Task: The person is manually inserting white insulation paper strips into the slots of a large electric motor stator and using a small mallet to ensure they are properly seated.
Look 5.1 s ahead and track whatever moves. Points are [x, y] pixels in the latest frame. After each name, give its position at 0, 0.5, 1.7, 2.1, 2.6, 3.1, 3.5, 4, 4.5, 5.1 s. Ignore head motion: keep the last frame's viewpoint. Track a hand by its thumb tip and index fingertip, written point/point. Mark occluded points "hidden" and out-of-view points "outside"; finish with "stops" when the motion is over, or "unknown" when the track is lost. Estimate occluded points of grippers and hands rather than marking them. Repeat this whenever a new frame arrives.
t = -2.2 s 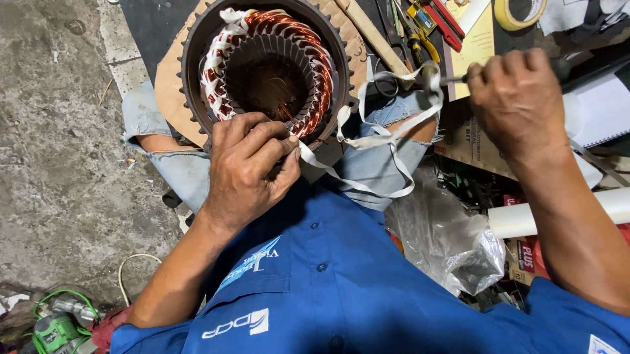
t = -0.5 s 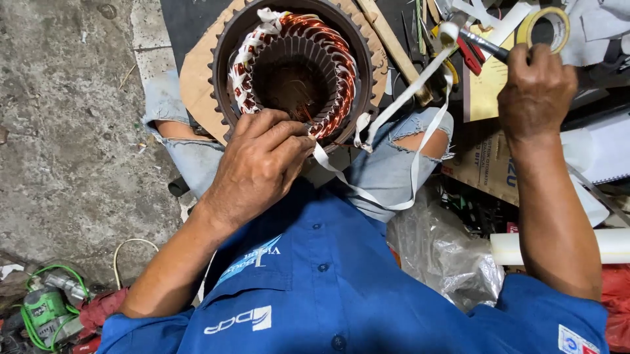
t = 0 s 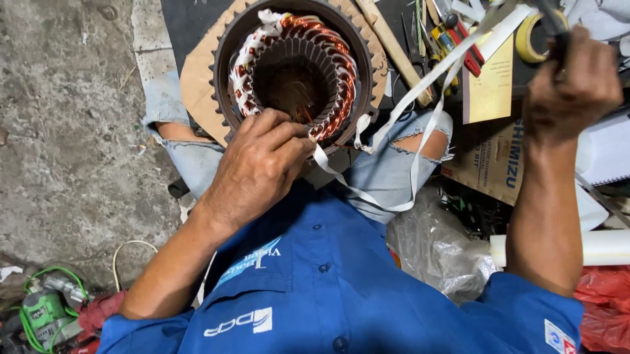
electric motor stator with copper windings: [292, 73] [293, 73] [289, 83] [287, 85] [283, 82] [282, 76] [285, 75] [291, 77] [285, 75] [288, 84]
long white insulation strip: [431, 126] [428, 119] [408, 182] [396, 178] [395, 171] [298, 95] [380, 185] [312, 64] [306, 86] [317, 85]
small mallet with black handle: [553, 25] hidden [406, 48] stops
copper wire threading needle: [305, 112] [305, 112] hidden hidden [255, 31] [274, 8] [277, 24] hidden hidden outside
left hand: [304, 152]/[310, 141] [309, 156]/[312, 141] [301, 145]/[303, 149] [297, 142]/[305, 145] [302, 153]/[300, 150] stops
right hand: [567, 37]/[572, 26] [602, 89]/[608, 66] [343, 96]/[321, 85] [327, 114]/[319, 113] outside/[267, 9] [332, 86]/[307, 98] [311, 111]/[325, 111] [326, 79]/[306, 82] [336, 48]/[338, 63] [333, 51]/[331, 56]

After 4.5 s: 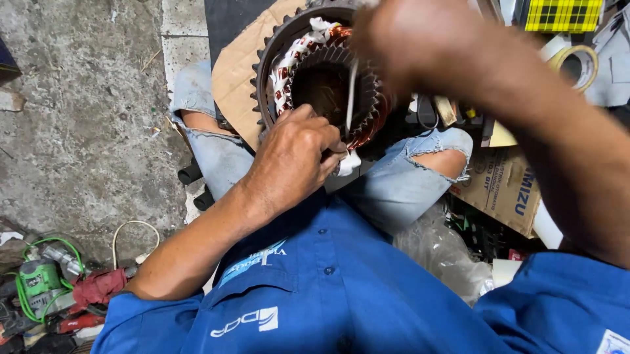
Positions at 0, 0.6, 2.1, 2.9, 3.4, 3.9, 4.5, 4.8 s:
long white insulation strip: [351, 93] [361, 94] [348, 95] [354, 88] [342, 85] [345, 63] [334, 52] [315, 53]
right hand: [387, 61]/[387, 75] [381, 63]/[379, 68] [361, 69]/[357, 73] [352, 53]/[374, 57] [332, 46]/[349, 53] outside/[396, 19] [330, 85]/[340, 95] [312, 79]/[326, 94]

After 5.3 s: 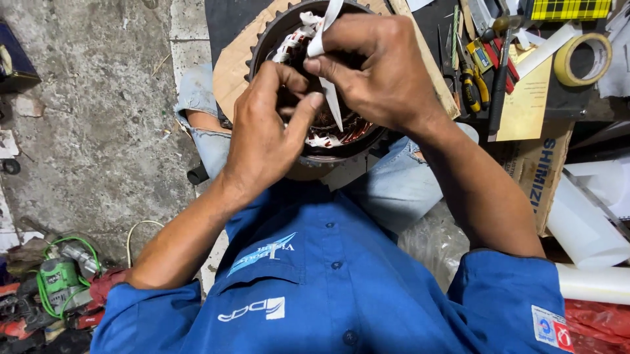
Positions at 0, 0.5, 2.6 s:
long white insulation strip: [317, 49] [320, 54] [298, 65]
small mallet with black handle: [500, 77] [500, 77] [403, 144]
left hand: [314, 97]/[299, 89] [329, 79]/[331, 79] [269, 2]/[273, 10]
right hand: [319, 66]/[316, 58] [355, 37]/[356, 18] [414, 147]/[397, 140]

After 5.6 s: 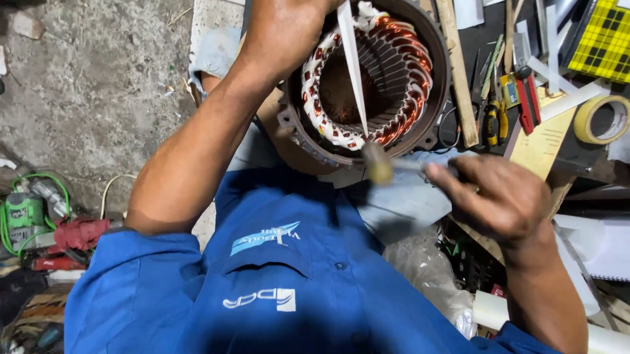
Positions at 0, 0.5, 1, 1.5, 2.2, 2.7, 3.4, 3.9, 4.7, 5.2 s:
long white insulation strip: [351, 59] [354, 50] [353, 40] [350, 22] [351, 42] [353, 60] [353, 59] [345, 51] [367, 47] [396, 49]
small mallet with black handle: [433, 169] [448, 182] [420, 170] [415, 140] [430, 158] [432, 171] [464, 83] stops
left hand: outside outside outside outside outside outside outside outside/[328, 4] outside [367, 104]/[366, 92]
right hand: [441, 168]/[430, 166] [449, 187]/[446, 185] [433, 168]/[417, 171] [452, 176]/[418, 140] [444, 177]/[430, 158] [439, 171]/[439, 173] [457, 139]/[450, 145] [357, 144]/[365, 155] [378, 91]/[413, 35] [379, 72]/[390, 81]

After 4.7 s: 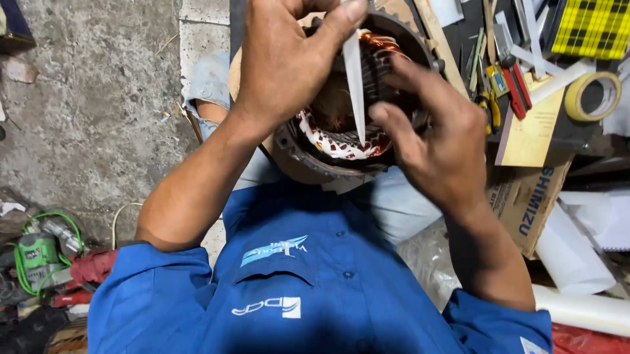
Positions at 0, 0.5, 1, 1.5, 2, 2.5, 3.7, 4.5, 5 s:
long white insulation strip: [353, 74] [380, 70] [379, 85] [373, 83] [373, 84] [372, 73] [367, 74] stops
small mallet with black handle: [437, 67] [437, 67] [437, 67] [437, 67] [437, 67] [426, 94] [467, 178] [429, 188] [479, 101]
left hand: [356, 6]/[354, 17] [359, 122]/[357, 111] [365, 126]/[348, 137] [362, 120]/[351, 135] [367, 131]/[353, 142] [368, 123]/[366, 131] [356, 117]/[353, 116] stops
right hand: [368, 110]/[395, 56] [367, 93]/[378, 99] [395, 148]/[386, 146] [392, 149]/[386, 137] [367, 175]/[371, 144] [415, 121]/[433, 98] [442, 200]/[459, 164] [434, 182]/[426, 171] [484, 124]/[490, 87]

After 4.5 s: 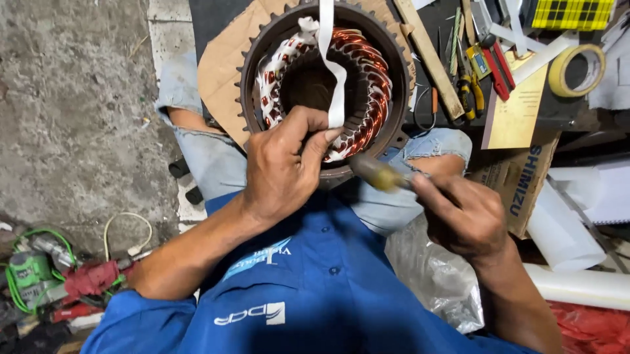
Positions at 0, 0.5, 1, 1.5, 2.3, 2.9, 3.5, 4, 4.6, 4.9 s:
electric motor stator with copper windings: [325, 90] [325, 90] [325, 90] [325, 90] [323, 91] [331, 92] [329, 80] [326, 58] [320, 77] [320, 74]
long white insulation strip: [340, 84] [338, 89] [333, 99] [339, 96] [391, 130] [395, 123] [386, 100] [383, 104] [387, 132] [380, 121]
small mallet with black handle: [421, 187] [471, 89] [432, 72] [436, 81] stops
left hand: [332, 129]/[329, 129] [332, 129]/[326, 130] [331, 136]/[325, 138] [331, 143]/[331, 138] [337, 162]/[337, 154] [241, 121]/[207, 70] [232, 122]/[238, 61] [233, 76]/[249, 31] [317, 169]/[320, 132] [328, 155]/[327, 137]
right hand: [422, 186]/[413, 176] [475, 118]/[478, 79] [440, 74]/[451, 64] [319, 130]/[326, 122] [383, 184]/[387, 187] [395, 170]/[382, 175] [401, 163]/[376, 158] [369, 152]/[360, 169] [370, 193]/[363, 197] [351, 168]/[348, 175]

